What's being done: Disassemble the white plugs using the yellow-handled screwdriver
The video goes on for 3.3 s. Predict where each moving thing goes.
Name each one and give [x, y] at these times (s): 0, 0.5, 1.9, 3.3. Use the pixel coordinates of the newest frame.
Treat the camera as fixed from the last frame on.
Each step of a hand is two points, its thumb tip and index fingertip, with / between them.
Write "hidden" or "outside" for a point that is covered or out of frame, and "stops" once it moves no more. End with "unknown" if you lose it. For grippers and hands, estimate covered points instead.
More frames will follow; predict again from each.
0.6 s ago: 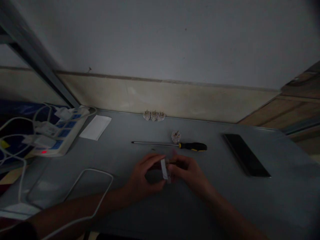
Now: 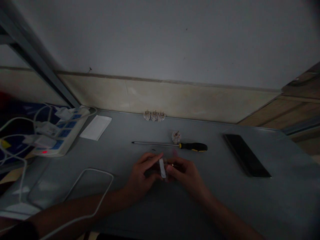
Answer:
white three-pin plug: [163, 169] [163, 166] [163, 169] [167, 185]
left hand: [159, 171]/[165, 154] [168, 182]/[165, 152] [168, 182]/[166, 157] [162, 176]/[163, 166]
right hand: [164, 166]/[162, 165] [164, 165]/[164, 162] [164, 178]/[169, 163] [193, 150]/[192, 137]

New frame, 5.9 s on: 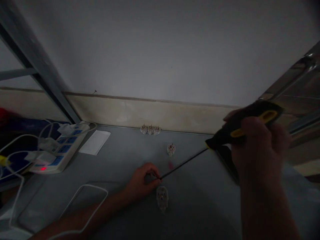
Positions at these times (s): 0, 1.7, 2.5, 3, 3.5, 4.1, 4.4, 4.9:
white three-pin plug: [162, 198] [159, 183] [160, 183] [161, 186] stops
yellow and black screwdriver: [210, 145] hidden hidden [178, 146] [171, 145] [181, 147] [183, 147] [182, 150]
left hand: [159, 181]/[159, 178] [159, 196]/[160, 174] [159, 197]/[161, 176] [163, 201]/[162, 178] [163, 206]/[162, 179] stops

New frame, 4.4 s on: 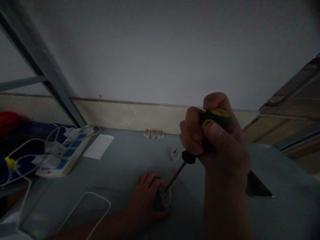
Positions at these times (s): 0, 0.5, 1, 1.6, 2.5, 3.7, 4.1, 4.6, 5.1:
yellow and black screwdriver: [188, 157] [188, 161] [185, 158] [184, 161] [183, 158] [184, 163] [182, 160] [180, 156] [186, 160]
right hand: [213, 126]/[217, 112] [204, 133]/[219, 113] [198, 129]/[213, 114] [229, 131]/[206, 112] [208, 137]/[207, 115] [239, 147]/[221, 119] [239, 118]/[205, 122] [228, 120]/[201, 114] [219, 141]/[223, 124]

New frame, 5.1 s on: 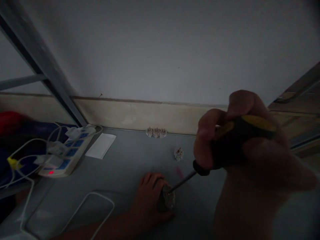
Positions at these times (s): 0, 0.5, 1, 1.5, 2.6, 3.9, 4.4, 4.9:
white three-pin plug: [169, 197] [169, 197] [169, 197] [169, 196] [169, 199] [142, 137] [143, 132] [143, 132]
white three-pin plug: [178, 154] [178, 154] [178, 154] [178, 154] [178, 154] [178, 154] [178, 154] [194, 189]
yellow and black screwdriver: [201, 168] [196, 159] [185, 140] [193, 140] [218, 175] hidden [256, 211] hidden
left hand: [172, 218]/[169, 187] [172, 216]/[169, 186] [171, 217]/[169, 186] [171, 215]/[169, 187] [174, 223]/[170, 190] [144, 140]/[141, 133] [152, 151]/[152, 140] [179, 175]/[179, 159]
right hand: [247, 147]/[247, 125] [267, 119]/[224, 110] [232, 100]/[204, 99] [206, 116]/[229, 105] [216, 136]/[277, 128] unknown

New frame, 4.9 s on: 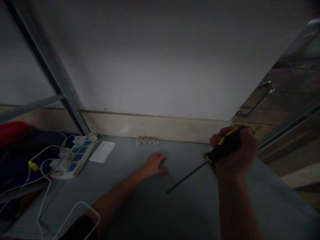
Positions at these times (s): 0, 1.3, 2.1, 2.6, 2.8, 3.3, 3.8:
white three-pin plug: [162, 163] [159, 182] stops
yellow and black screwdriver: hidden [179, 148] [169, 148] [166, 152] [166, 146] stops
left hand: [167, 173]/[168, 160] [159, 196]/[160, 177] stops

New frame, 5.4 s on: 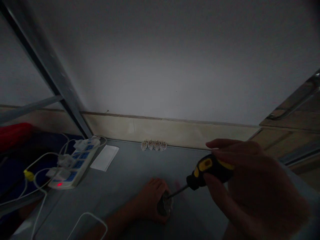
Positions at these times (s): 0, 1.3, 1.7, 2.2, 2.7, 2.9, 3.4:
yellow and black screwdriver: [192, 182] [193, 183] [193, 181] [188, 180] [186, 179] [186, 177] [188, 180]
right hand: [204, 169]/[217, 155] [228, 179]/[214, 157] [221, 170]/[212, 150] [209, 171]/[204, 149] [206, 168]/[206, 149] [205, 164]/[206, 147] [216, 166]/[210, 147]

